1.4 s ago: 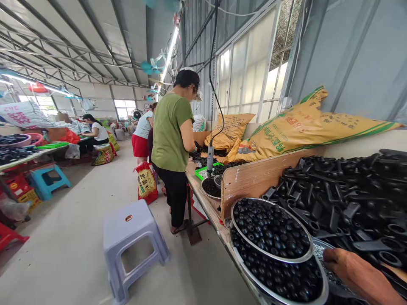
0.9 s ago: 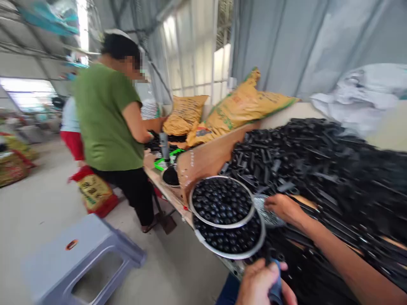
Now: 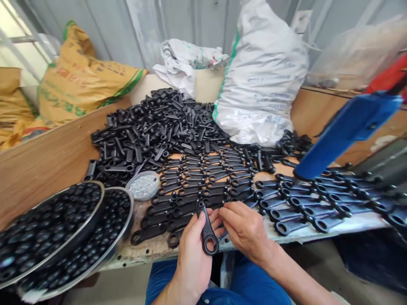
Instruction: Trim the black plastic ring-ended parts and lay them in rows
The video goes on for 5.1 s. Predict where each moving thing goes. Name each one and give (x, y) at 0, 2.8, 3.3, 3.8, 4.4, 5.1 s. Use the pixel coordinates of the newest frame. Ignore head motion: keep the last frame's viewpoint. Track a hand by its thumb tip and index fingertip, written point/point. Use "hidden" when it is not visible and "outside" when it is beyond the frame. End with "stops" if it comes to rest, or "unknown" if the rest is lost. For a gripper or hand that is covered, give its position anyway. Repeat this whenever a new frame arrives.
black plastic ring-ended part: hidden hidden hidden (304, 250) (144, 256) (129, 254)
right hand: (226, 214)/(218, 218) (320, 158)/(309, 158) (335, 152)/(328, 153) (336, 240)/(328, 241) (160, 178)/(156, 179) (140, 187)/(141, 187)

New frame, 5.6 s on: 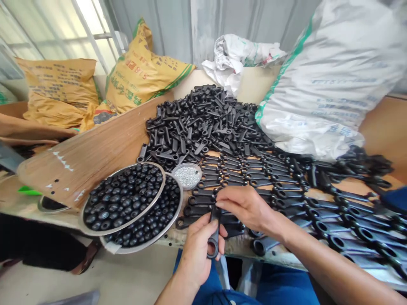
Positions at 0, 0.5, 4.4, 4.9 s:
black plastic ring-ended part: (214, 231) (372, 294) hidden hidden
black plastic ring-ended part: hidden hidden outside (194, 218)
left hand: (220, 220)/(223, 226) (386, 286)/(378, 299) outside/(389, 253) (198, 207)/(203, 204)
right hand: (219, 200)/(219, 205) (399, 277)/(389, 283) outside (218, 195)/(209, 192)

